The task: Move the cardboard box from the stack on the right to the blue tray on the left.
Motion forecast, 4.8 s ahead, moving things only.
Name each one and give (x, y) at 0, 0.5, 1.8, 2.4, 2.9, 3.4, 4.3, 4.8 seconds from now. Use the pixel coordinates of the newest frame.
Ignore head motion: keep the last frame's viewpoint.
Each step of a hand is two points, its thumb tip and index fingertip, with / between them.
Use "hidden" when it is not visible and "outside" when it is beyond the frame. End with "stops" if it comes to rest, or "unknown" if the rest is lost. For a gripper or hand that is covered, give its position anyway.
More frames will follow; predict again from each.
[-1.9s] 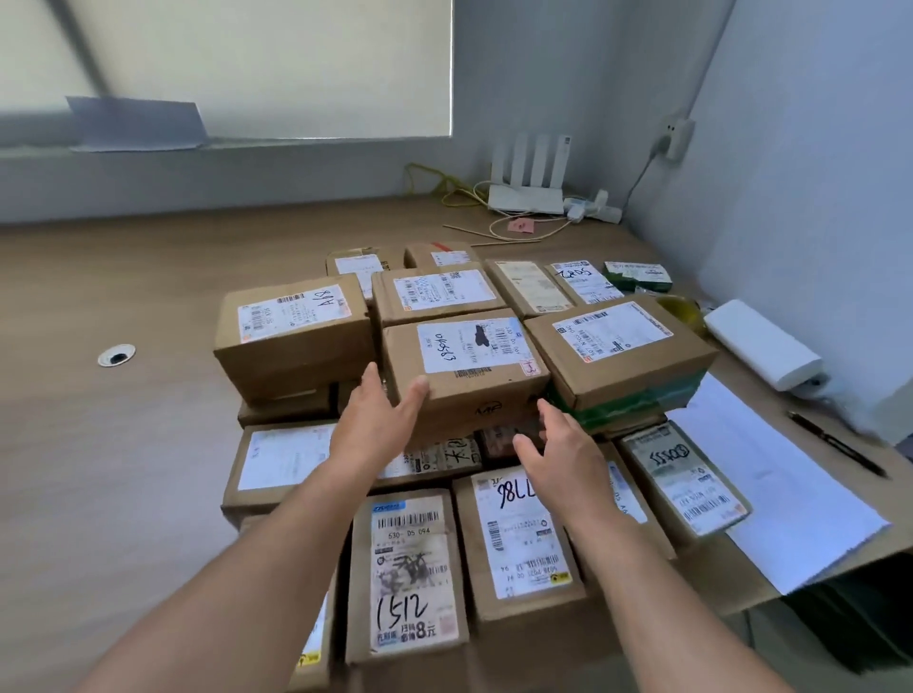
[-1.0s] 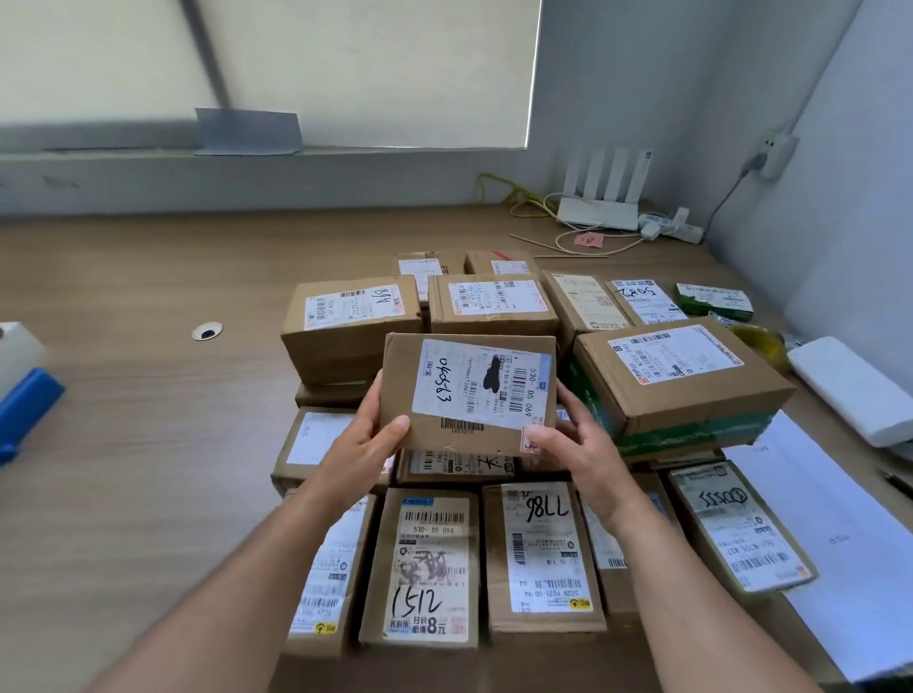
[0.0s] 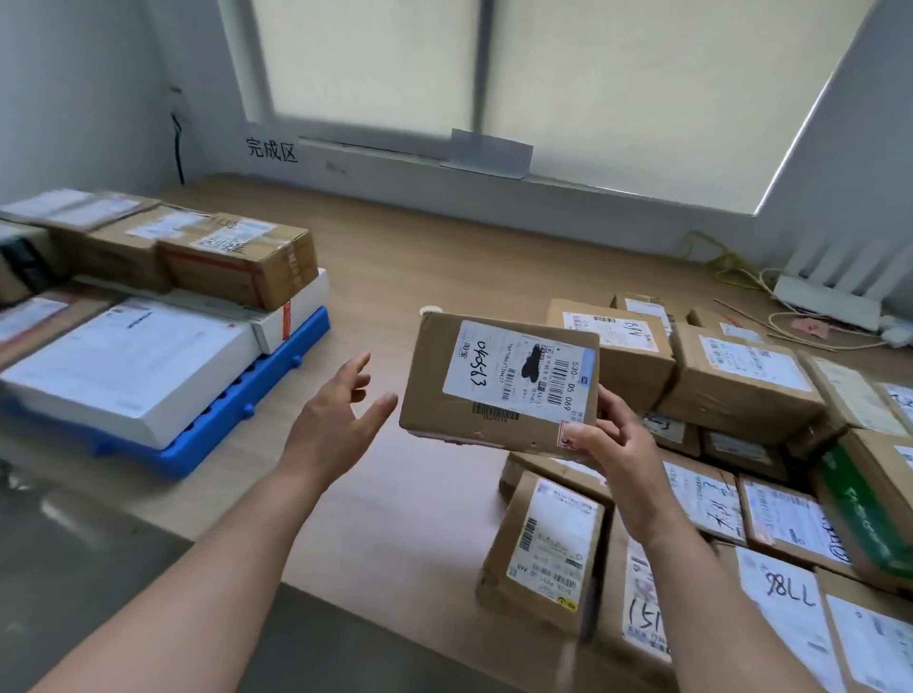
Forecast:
cardboard box with black scribble on label: (501, 383) (247, 356) (67, 273) (43, 263) (30, 258) (39, 259) stops
left hand: (395, 390)/(365, 345) (151, 394)/(116, 351) outside outside outside/(15, 233) outside/(19, 232) outside/(6, 238) (61, 355)/(109, 342)
right hand: (567, 435)/(578, 375) (288, 399)/(329, 346) (79, 283)/(141, 276) (41, 273)/(99, 270) (64, 265)/(93, 275) (45, 273)/(88, 272) (65, 288)/(100, 271) (120, 379)/(159, 358)

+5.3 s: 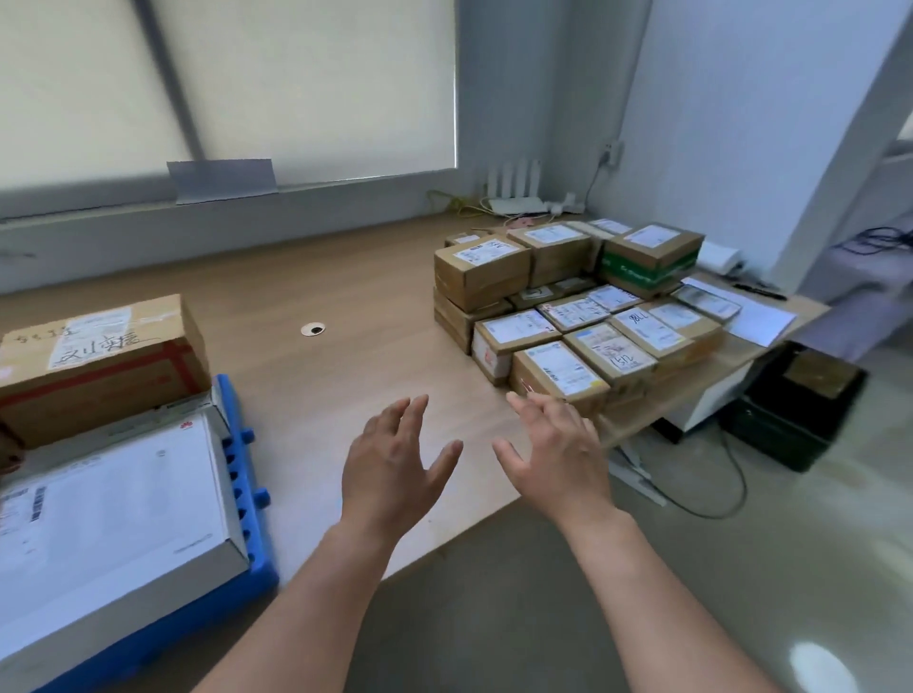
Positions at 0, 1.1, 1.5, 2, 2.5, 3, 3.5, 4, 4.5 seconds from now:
cardboard box with green tape: (651, 257) (651, 257) (651, 257) (651, 257) (654, 256) (666, 244) (629, 232) (537, 267) (418, 331)
left hand: (455, 435)/(421, 386) (636, 265)/(611, 244) (622, 265)/(594, 252) (657, 242)/(618, 243) (657, 248)/(623, 248) (665, 247)/(634, 237) (603, 258)/(570, 245) (521, 330)/(469, 326) (417, 436)/(334, 453)
right hand: (495, 434)/(511, 387) (667, 268)/(681, 248) (681, 259)/(689, 242) (697, 231)/(698, 227) (698, 238)/(687, 249) (724, 234)/(688, 232) (699, 223)/(660, 218) (615, 252)/(566, 251) (495, 309)/(463, 313)

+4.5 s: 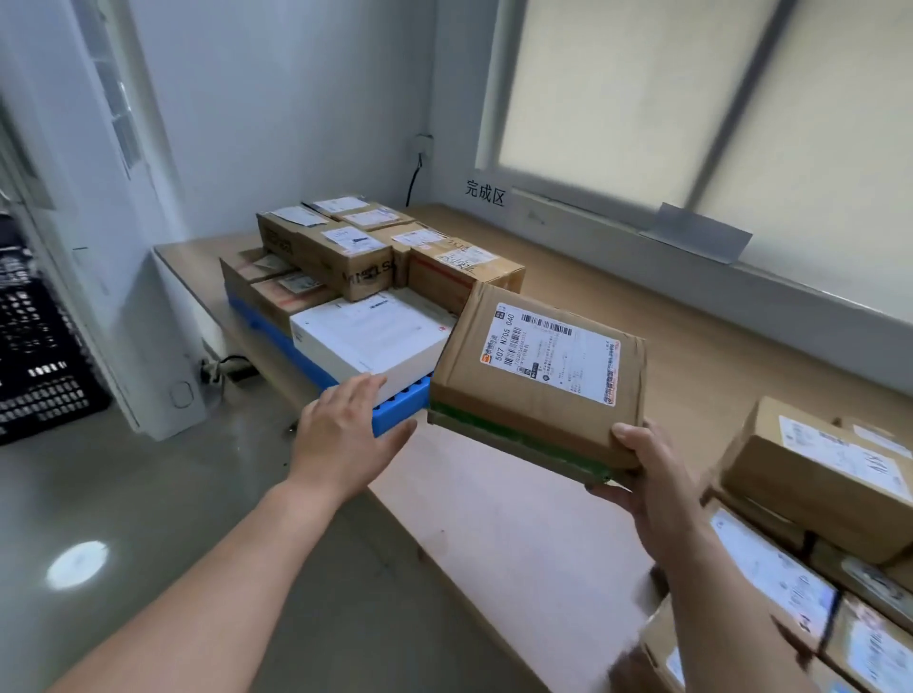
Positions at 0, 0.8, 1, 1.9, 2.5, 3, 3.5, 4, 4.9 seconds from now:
cardboard box with green tape: (541, 381) (443, 308) (440, 303) (427, 307) stops
left hand: (416, 412)/(382, 365) (362, 308)/(350, 274) (356, 289)/(348, 263) (360, 243)/(374, 245) (362, 246)/(378, 246) (367, 247)/(379, 246) (385, 253)/(394, 237) (426, 307)/(440, 301) (664, 510)/(671, 447)
right hand: (615, 434)/(602, 415) (465, 315)/(477, 314) (457, 307)/(466, 309) (434, 290)/(432, 304) (430, 290)/(432, 304) (431, 289)/(427, 300) (440, 288)/(469, 299) (492, 346)/(522, 326) (756, 563)/(836, 561)

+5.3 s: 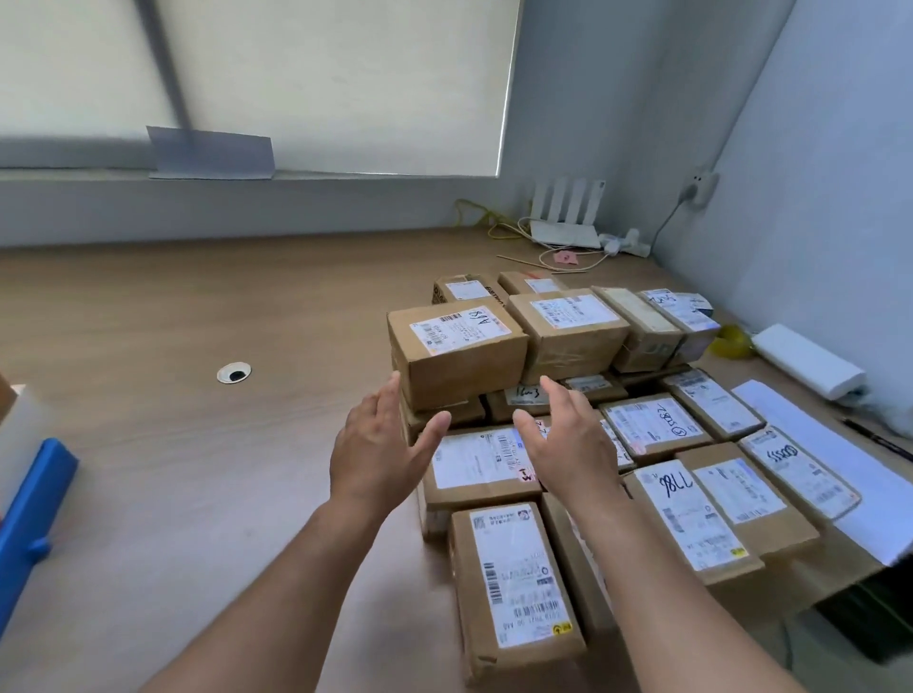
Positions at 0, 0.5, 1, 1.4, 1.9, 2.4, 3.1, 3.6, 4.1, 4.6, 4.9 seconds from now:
cardboard box marked A68: (456, 349) (456, 351) (465, 357) (463, 378) (385, 458) (247, 635) outside outside outside outside hidden
left hand: (440, 408)/(390, 364) (428, 340)/(381, 327) (432, 370)/(400, 333) (417, 395)/(387, 344) (300, 513)/(274, 434) outside/(15, 666) unknown
right hand: (522, 404)/(545, 368) (516, 347)/(538, 326) (528, 336)/(521, 345) (518, 388)/(534, 372) (440, 544)/(464, 439) outside/(348, 609) unknown

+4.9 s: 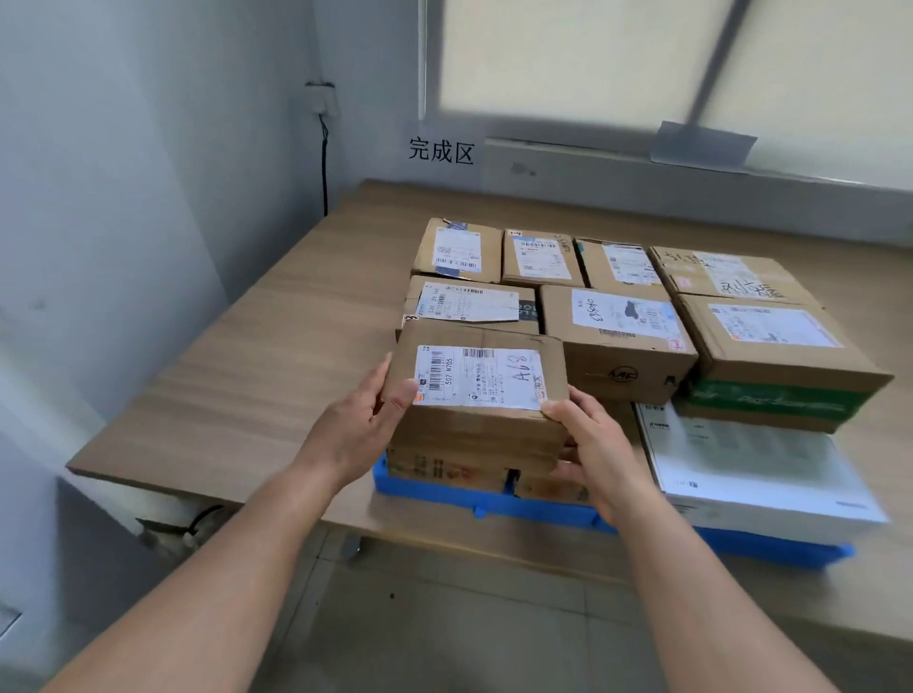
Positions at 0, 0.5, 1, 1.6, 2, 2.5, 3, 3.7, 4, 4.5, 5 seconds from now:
left hand: (411, 380)/(394, 347) (405, 365)/(387, 337) (404, 361)/(383, 328) (405, 403)/(409, 371) (434, 364)/(396, 318) (799, 516)/(731, 469) outside outside outside outside outside
right hand: (542, 404)/(553, 381) (516, 407)/(547, 381) (522, 398)/(550, 377) (549, 463)/(542, 455) (602, 435)/(607, 406) (857, 517)/(860, 475) outside outside outside outside outside

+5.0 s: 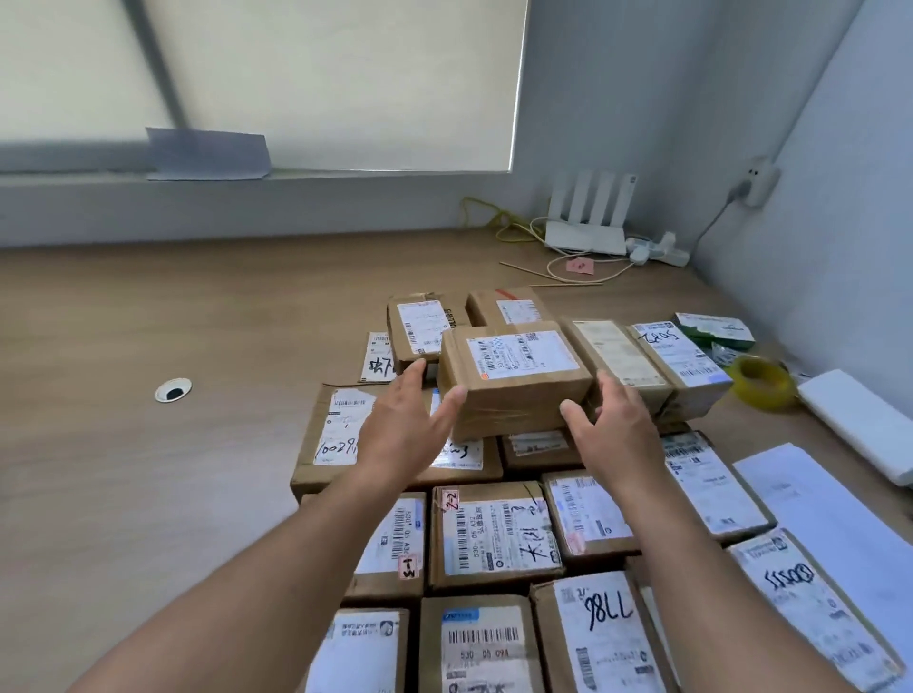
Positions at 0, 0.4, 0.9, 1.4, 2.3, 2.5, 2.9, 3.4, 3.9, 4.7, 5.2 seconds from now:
clear-taped cardboard box with QR code label: (514, 376) (508, 379) (488, 408) (473, 423) (153, 571) outside outside outside outside outside outside
left hand: (460, 385)/(420, 354) (466, 359)/(446, 361) (447, 397)/(429, 389) (416, 445)/(402, 405) outside outside unknown
right hand: (566, 397)/(602, 364) (571, 382)/(582, 375) (554, 402)/(540, 399) (543, 458)/(535, 396) (199, 683)/(233, 521) outside/(19, 630) unknown

